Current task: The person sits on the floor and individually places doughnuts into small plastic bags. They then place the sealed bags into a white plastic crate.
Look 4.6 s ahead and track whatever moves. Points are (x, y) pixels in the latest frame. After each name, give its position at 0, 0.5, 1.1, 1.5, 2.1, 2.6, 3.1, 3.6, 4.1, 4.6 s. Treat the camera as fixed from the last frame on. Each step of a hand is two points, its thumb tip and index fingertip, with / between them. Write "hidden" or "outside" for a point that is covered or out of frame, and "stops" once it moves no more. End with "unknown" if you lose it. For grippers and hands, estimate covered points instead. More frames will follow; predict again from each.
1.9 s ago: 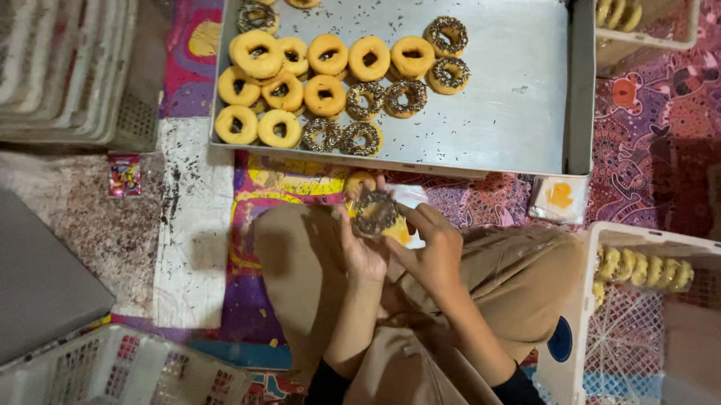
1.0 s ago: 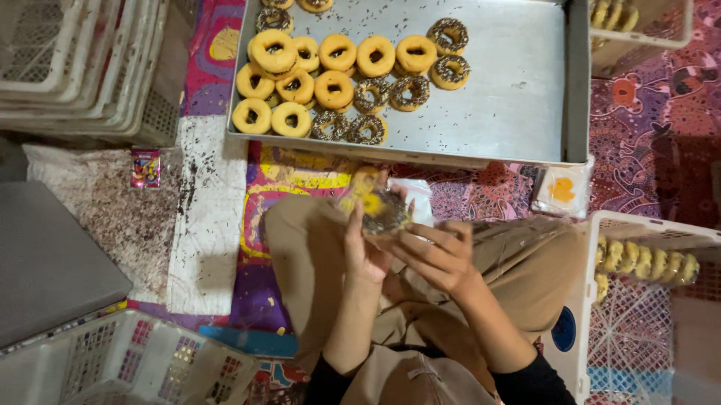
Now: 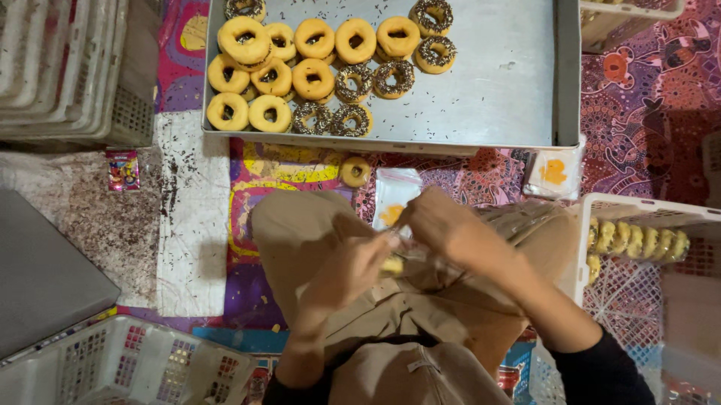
chocolate sprinkle doughnut: (391, 264) (383, 206) (317, 191) (333, 203) (354, 180) stops
chocolate sprinkle doughnut: (435, 54) (435, 54) (435, 54) (435, 54) (435, 54) (435, 54) (415, 126) (349, 202) (411, 288) (414, 301)
small clear plastic bag: (392, 253) (376, 203) (318, 194) (332, 205) (354, 181) stops
small clear plastic bag: hidden hidden (399, 202) (391, 213) (400, 223) (352, 203) (329, 186) (343, 195) (408, 274) (411, 291)
left hand: (387, 250)/(391, 249) (379, 254)/(342, 220) (300, 207)/(296, 207) (321, 206)/(312, 212) (408, 207)/(411, 207) (337, 189)/(348, 186) (307, 187)/(331, 172) (337, 192)/(333, 164) (406, 267)/(409, 253) (398, 271)/(397, 273)
right hand: (432, 241)/(422, 219) (376, 226)/(391, 220) (348, 210)/(347, 213) (384, 212)/(393, 200) (412, 231)/(406, 222) (411, 160)/(408, 149) (426, 147)/(429, 127) (390, 221)/(411, 204) (407, 252)/(409, 230) (424, 274)/(405, 250)

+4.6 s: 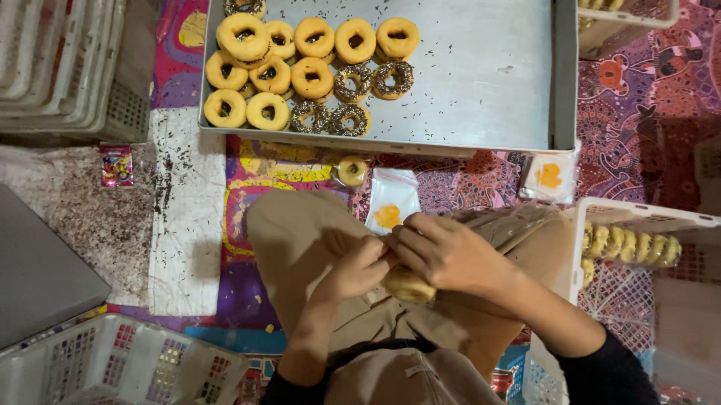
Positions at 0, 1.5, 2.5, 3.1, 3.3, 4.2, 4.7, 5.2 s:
chocolate sprinkle doughnut: (351, 170) (351, 170) hidden (630, 297) (671, 317) (611, 280) stops
bagged doughnut: hidden hidden hidden (636, 291) (680, 318) (624, 283) stops
chocolate sprinkle doughnut: (409, 283) (326, 203) (350, 180) (607, 301) (650, 314) (597, 277) stops
small clear plastic bag: (351, 171) (351, 171) hidden (649, 299) (684, 318) hidden hidden hidden
small clear plastic bag: (407, 277) (326, 200) (350, 180) (601, 301) (641, 313) hidden hidden hidden
small clear plastic bag: hidden hidden hidden (447, 215) (447, 215) (386, 202) (413, 208) (298, 192)
left hand: (393, 258)/(392, 260) (298, 191)/(302, 201) (347, 174)/(333, 172) (455, 262)/(457, 234) (455, 245)/(461, 235) (382, 221)/(371, 214) (422, 201)/(426, 194) (273, 186)/(284, 182)
right hand: (420, 259)/(401, 234) (357, 189)/(349, 196) (380, 189)/(383, 177) (591, 297)/(612, 283) (641, 301)/(694, 320) (383, 209)/(392, 192) (423, 224)/(415, 209) (399, 113)/(410, 71)

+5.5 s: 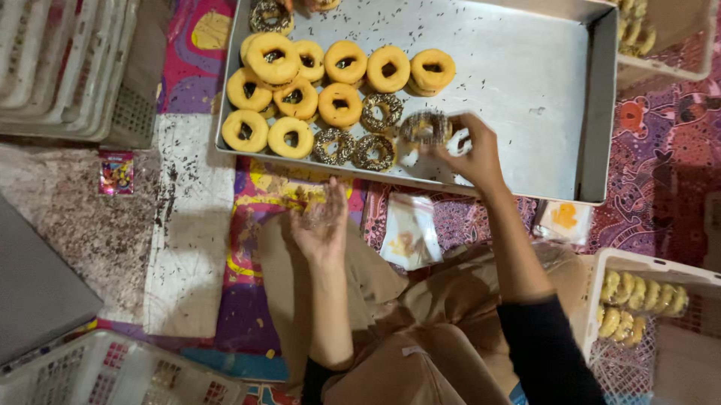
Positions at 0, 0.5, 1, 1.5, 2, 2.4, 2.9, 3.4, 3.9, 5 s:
chocolate sprinkle doughnut: (426, 130) (368, 227) (395, 254) (434, 333) (349, 252) (391, 290) (329, 241) (359, 196) (368, 203) (368, 203)
golden doughnut with sprinkled side: (433, 69) (433, 69) (433, 69) (433, 69) (433, 69) (433, 69) (433, 69) (433, 69) (433, 69) (368, 225)
small clear plastic bag: (312, 205) (365, 224) (397, 263) (441, 335) (348, 260) (393, 287) (330, 246) (359, 196) (368, 203) (368, 203)
small clear plastic bag: hidden hidden hidden (416, 232) (416, 232) (416, 232) (416, 232) (400, 223) (471, 224) (367, 223)
left hand: (294, 210)/(318, 190) (363, 222)/(369, 191) (376, 238)/(371, 222) (422, 302)/(427, 296) (327, 263)/(315, 240) (361, 260)/(371, 240) (318, 242)/(310, 238) (352, 204)/(332, 182) (455, 270)/(458, 260) (336, 219)/(340, 190)
right hand: (429, 150)/(442, 128) (392, 262)/(401, 230) (418, 285)/(415, 281) (443, 316)/(430, 293) (472, 274)/(472, 232) (387, 280)/(389, 261) (354, 244)/(352, 250) (401, 225)/(403, 218) (438, 257)/(449, 217) (384, 255)/(394, 214)

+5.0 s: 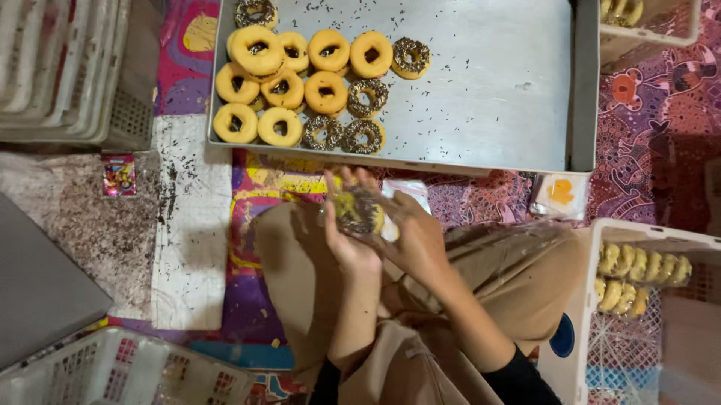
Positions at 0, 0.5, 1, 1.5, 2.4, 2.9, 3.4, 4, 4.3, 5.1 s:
golden doughnut with sprinkled side: (358, 213) (410, 315) (418, 329) (366, 257) (326, 255) (352, 197) (362, 200) stops
chocolate sprinkle doughnut: (366, 97) (366, 97) (366, 97) (366, 97) (366, 97) (366, 97) (366, 97) (370, 102) (409, 166) (420, 282)
small clear plastic bag: (350, 205) (404, 307) (413, 322) (354, 259) (325, 259) (352, 198) (362, 201) stops
small clear plastic bag: hidden (410, 226) (410, 226) (410, 226) (410, 226) (393, 221) (435, 205) (301, 203) (324, 202) (413, 281)
left hand: (325, 206)/(328, 178) (364, 249)/(373, 228) (398, 305)/(394, 301) (357, 278)/(313, 242) (309, 256)/(290, 252) (348, 202)/(335, 188) (422, 260)/(415, 235) (283, 215)/(295, 213) (299, 206)/(323, 189) (368, 233)/(358, 211)
right hand: (373, 239)/(381, 198) (403, 294)/(401, 280) (427, 325)/(410, 299) (387, 272)/(397, 234) (352, 256)/(348, 265) (391, 224)/(392, 215) (406, 250)/(416, 212) (387, 126)/(388, 97) (422, 188)/(434, 167) (418, 272)/(414, 265)

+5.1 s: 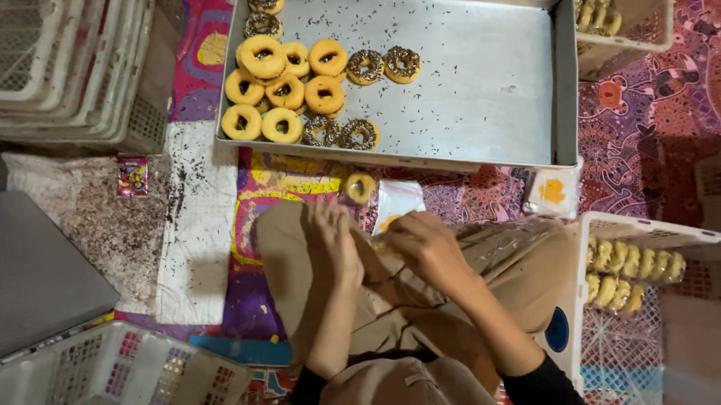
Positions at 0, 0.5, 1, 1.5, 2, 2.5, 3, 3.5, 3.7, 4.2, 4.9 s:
chocolate sprinkle doughnut: hidden hidden hidden hidden hidden hidden hidden hidden hidden (703, 325) (649, 296)
golden doughnut with sprinkled side: (359, 187) (359, 187) (359, 187) (359, 187) (359, 187) (359, 187) (359, 187) (486, 240) (533, 259) (690, 325) (638, 295)
chocolate sprinkle doughnut: (389, 240) (389, 297) (357, 279) (369, 291) (330, 219) (354, 283) (311, 256) (344, 197) (359, 212) (678, 326) (625, 294)
small clear plastic bag: (359, 188) (359, 188) (359, 188) (359, 188) (359, 188) (359, 188) (359, 188) (487, 241) (533, 260) (689, 325) hidden
small clear plastic bag: (381, 236) (385, 289) (360, 269) (364, 278) (320, 209) (345, 257) (312, 243) (352, 187) (390, 201) (691, 326) hidden
left hand: (350, 214)/(340, 196) (381, 276)/(379, 271) (345, 261)/(358, 241) (361, 281)/(354, 286) (327, 243)/(300, 212) (331, 240)/(335, 240) (294, 262)/(291, 267) (333, 186)/(321, 186) (355, 200)/(356, 203) (441, 269)/(447, 262) (377, 245)/(370, 231)
right hand: (394, 243)/(389, 236) (394, 277)/(378, 257) (411, 243)/(410, 232) (384, 286)/(366, 261) (394, 248)/(385, 218) (362, 251)/(351, 257) (330, 256)/(331, 268) (338, 203)/(358, 201) (358, 212)/(372, 201) (656, 316)/(713, 323) (379, 212)/(381, 193)

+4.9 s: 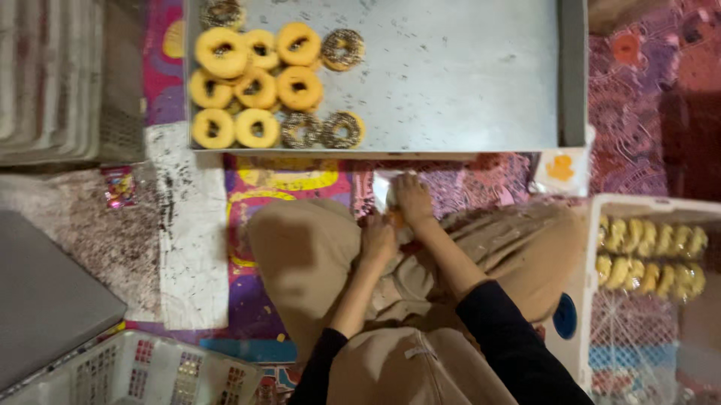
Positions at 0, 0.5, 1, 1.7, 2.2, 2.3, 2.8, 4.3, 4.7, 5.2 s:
golden doughnut with sprinkled side: (299, 88) (299, 88) (299, 88) (334, 205) (389, 266) (402, 281) hidden (313, 240) (353, 181) (359, 189)
small clear plastic bag: (392, 202) (404, 212) (293, 205) (335, 200) (381, 251) (399, 270) (403, 275) (315, 244) (353, 182) (359, 190)
small clear plastic bag: hidden hidden (400, 201) (400, 201) (400, 201) (400, 201) (400, 201) (400, 201) (390, 203) (406, 218)
left hand: (391, 231)/(384, 217) (421, 215)/(420, 200) (273, 200)/(282, 197) (300, 198)/(314, 172) (357, 212)/(359, 191) (385, 242)/(392, 227) (398, 280)/(389, 282) (295, 241)/(292, 249) (352, 188)/(336, 175) (430, 241)/(426, 227)
right hand: (394, 198)/(395, 178) (417, 221)/(408, 199) (311, 113)/(344, 87) (341, 227)/(355, 190) (387, 259)/(387, 249) (398, 264)/(399, 252) (429, 297)/(419, 275) (354, 233)/(354, 239) (395, 200)/(398, 187) (410, 235)/(404, 206)

